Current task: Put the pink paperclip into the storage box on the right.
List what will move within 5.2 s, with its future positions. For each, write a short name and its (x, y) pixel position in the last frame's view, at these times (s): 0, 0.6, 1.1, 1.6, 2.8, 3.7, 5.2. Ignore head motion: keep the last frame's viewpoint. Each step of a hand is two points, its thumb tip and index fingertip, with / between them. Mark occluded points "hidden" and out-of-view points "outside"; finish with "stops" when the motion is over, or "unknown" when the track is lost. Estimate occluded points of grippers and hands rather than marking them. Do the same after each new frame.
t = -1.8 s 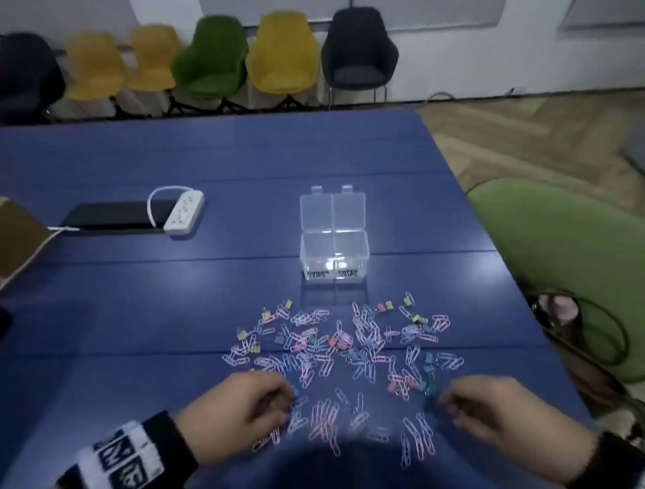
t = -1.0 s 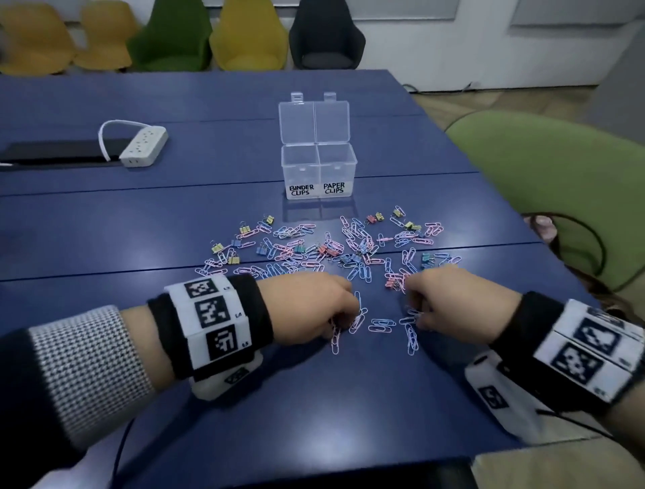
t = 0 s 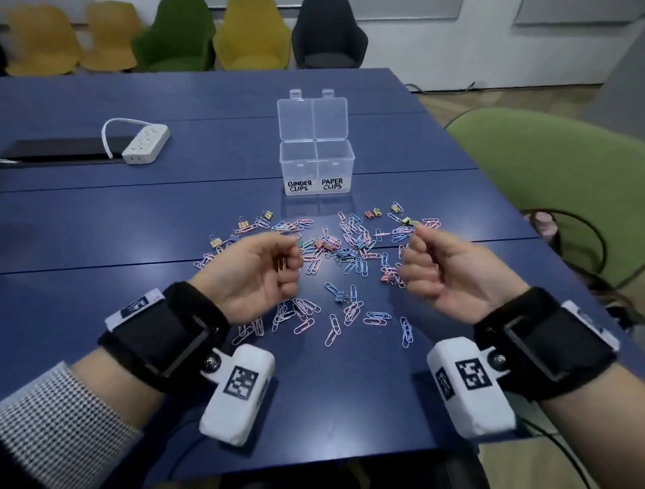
small bunch of pink paperclips: (281, 264) hidden hidden hidden hidden (279, 202) hidden
small bunch of blue and pink paperclips: hidden hidden hidden hidden hidden (405, 217) (333, 164)
left hand: (301, 245)/(296, 254) (311, 308)/(317, 296) (312, 306)/(312, 302) (320, 269)/(308, 274) (322, 263)/(298, 260) (292, 194)/(293, 191) (306, 161)/(310, 159)
right hand: (412, 226)/(424, 246) (388, 327)/(398, 327) (366, 312)/(366, 306) (379, 268)/(389, 274) (358, 260)/(383, 244) (385, 215)/(388, 219) (363, 161)/(355, 159)

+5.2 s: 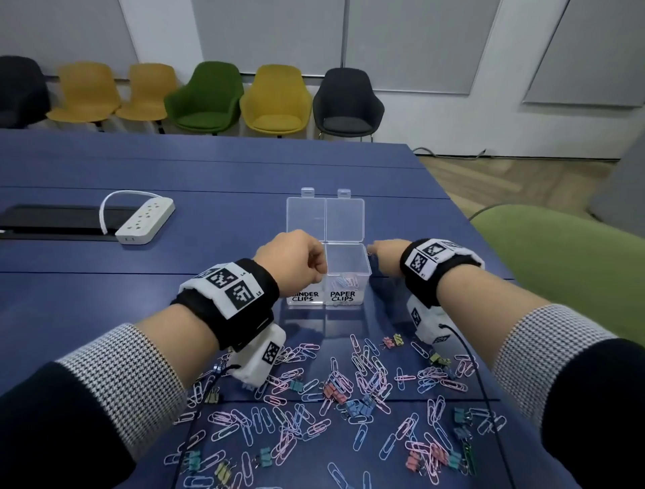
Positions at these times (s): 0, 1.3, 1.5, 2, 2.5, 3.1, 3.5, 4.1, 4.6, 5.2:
bunch of pink and blue paperclips: hidden hidden hidden hidden (536, 347) hidden hidden (586, 378) hidden hidden
left hand: (316, 274)/(321, 276) (372, 378)/(371, 358) (372, 373)/(374, 362) (386, 359)/(382, 352) (368, 306)/(381, 309) (398, 391)/(369, 369) (390, 368)/(373, 368) (372, 313)/(367, 317) (368, 326)/(374, 331) (376, 369)/(360, 352)
right hand: (382, 266)/(372, 258) (480, 374)/(459, 369) (478, 376)/(462, 377) (477, 391)/(472, 396) (533, 340)/(529, 335) (501, 437)/(496, 411) (474, 418)/(484, 421) (576, 358)/(582, 365) (524, 396)/(533, 423) (472, 399)/(496, 401)

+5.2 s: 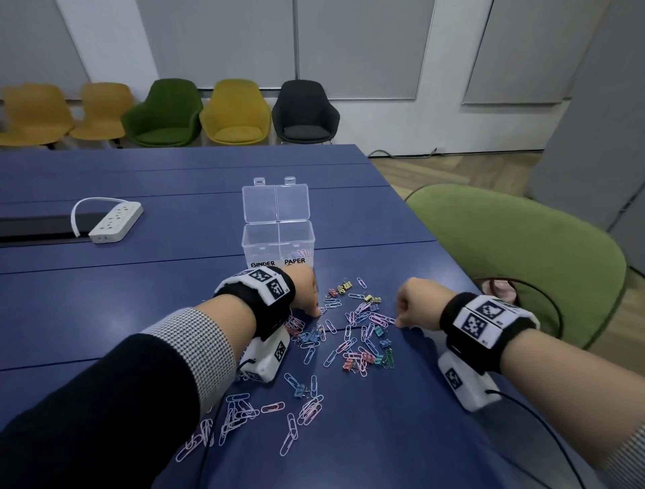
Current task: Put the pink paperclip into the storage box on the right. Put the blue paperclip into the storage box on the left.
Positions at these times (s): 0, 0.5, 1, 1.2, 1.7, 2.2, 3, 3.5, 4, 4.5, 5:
bunch of mostly pink paperclips: hidden hidden hidden (323, 289) (323, 289) (308, 281) (282, 269) (272, 246) hidden hidden hidden
bunch of pink and blue paperclips: hidden hidden hidden (385, 297) hidden hidden (376, 288) (354, 275) hidden hidden hidden
left hand: (321, 311)/(310, 303) (319, 308)/(303, 308) (316, 303)/(304, 309) (313, 289)/(319, 299) (336, 281)/(334, 282) (350, 342)/(337, 334) (294, 249)/(290, 254) (286, 223)/(285, 236) (265, 179)/(284, 199) (297, 247)/(297, 251) (330, 294)/(334, 296)
right hand: (396, 324)/(409, 318) (373, 320)/(386, 310) (370, 321)/(380, 321) (378, 292)/(392, 292) (376, 304)/(381, 316) (373, 330)/(383, 326) (369, 283)/(373, 285) (333, 261)/(337, 271) (307, 168)/(309, 185) (346, 211)/(344, 215) (354, 291)/(355, 284)

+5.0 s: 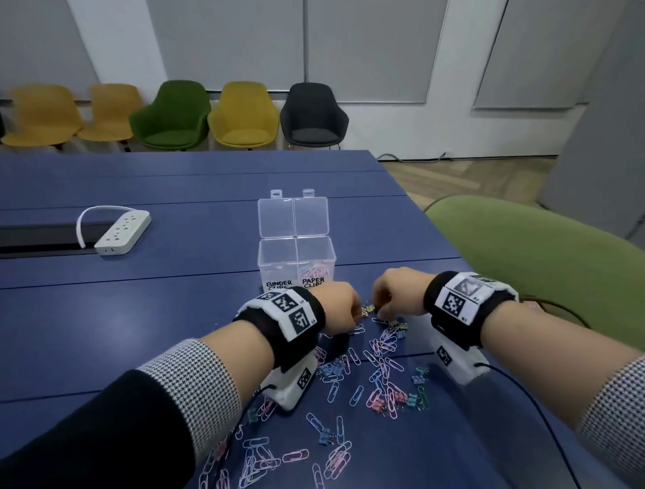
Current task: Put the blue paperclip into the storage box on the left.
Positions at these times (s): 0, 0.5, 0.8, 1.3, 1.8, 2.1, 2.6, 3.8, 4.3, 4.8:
bunch of pink and blue paperclips: hidden hidden hidden hidden hidden hidden hidden hidden (318, 315) (331, 331)
bunch of pink and blue paperclips: hidden hidden hidden (432, 309) (401, 327) (383, 338) (433, 332) hidden hidden hidden
left hand: (353, 321)/(357, 321) (357, 331)/(353, 322) (346, 345)/(337, 338) (340, 342)/(336, 340) (351, 341)/(344, 345) (356, 301)/(357, 297) (373, 357)/(375, 337) (365, 324)/(352, 328) (335, 298)/(327, 307) (347, 322)/(347, 330)
right hand: (379, 316)/(378, 307) (377, 330)/(384, 323) (379, 319)/(379, 321) (415, 295)/(412, 291) (397, 347)/(391, 342) (389, 345)/(396, 346) (410, 307)/(422, 317) (391, 348)/(402, 354) (425, 308)/(422, 322) (437, 347)/(429, 352)

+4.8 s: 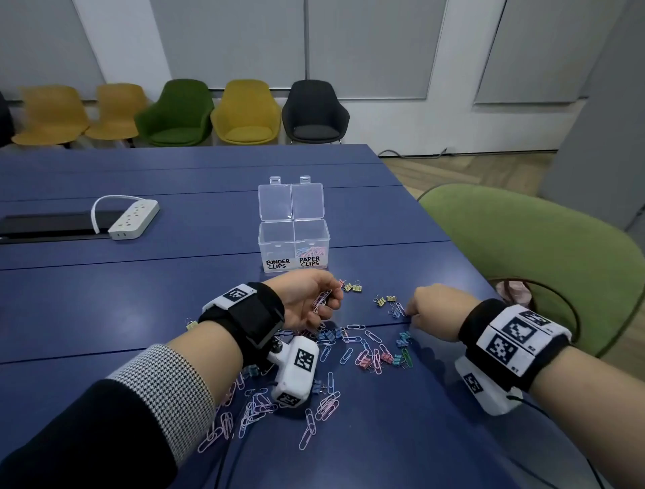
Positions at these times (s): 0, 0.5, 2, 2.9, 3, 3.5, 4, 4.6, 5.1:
bunch of pink and blue paperclips: (322, 299) (334, 303) hidden hidden hidden hidden hidden hidden (324, 272)
bunch of pink and blue paperclips: hidden hidden hidden hidden hidden hidden hidden (393, 311) (413, 306)
left hand: (337, 292)/(337, 298) (355, 291)/(347, 303) (372, 347)/(364, 340) (362, 296)/(349, 306) (368, 319)/(352, 315) (359, 334)/(359, 322) (355, 326)/(350, 324) (357, 327)/(341, 332) (331, 273)/(329, 269)
right hand: (420, 317)/(414, 322) (433, 334)/(431, 347) (424, 315)/(430, 316) (399, 323)/(409, 335) (388, 343)/(401, 342) (379, 346)/(401, 344) (375, 351)/(390, 350) (384, 301)/(399, 310) (394, 287)/(402, 289)

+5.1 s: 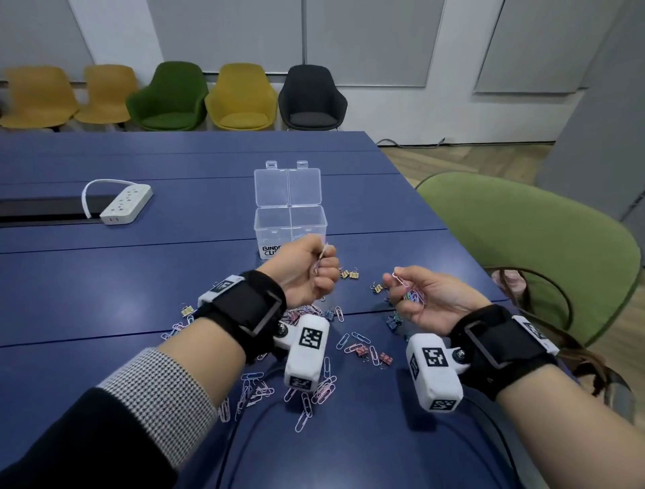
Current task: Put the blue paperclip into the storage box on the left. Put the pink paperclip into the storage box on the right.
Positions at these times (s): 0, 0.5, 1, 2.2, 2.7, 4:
bunch of pink and blue paperclips: (321, 258) (298, 284) hidden hidden hidden hidden
bunch of pink and blue paperclips: (410, 292) (377, 280) hidden hidden hidden hidden
left hand: (328, 260)/(326, 255) (309, 274)/(311, 278) (295, 162)/(311, 185) (309, 322)/(322, 310) (315, 307)/(317, 308) (340, 282)/(339, 278)
right hand: (391, 274)/(400, 275) (358, 259)/(364, 279) (320, 154)/(333, 175) (354, 351)/(367, 332) (355, 329)/(356, 329) (401, 304)/(391, 308)

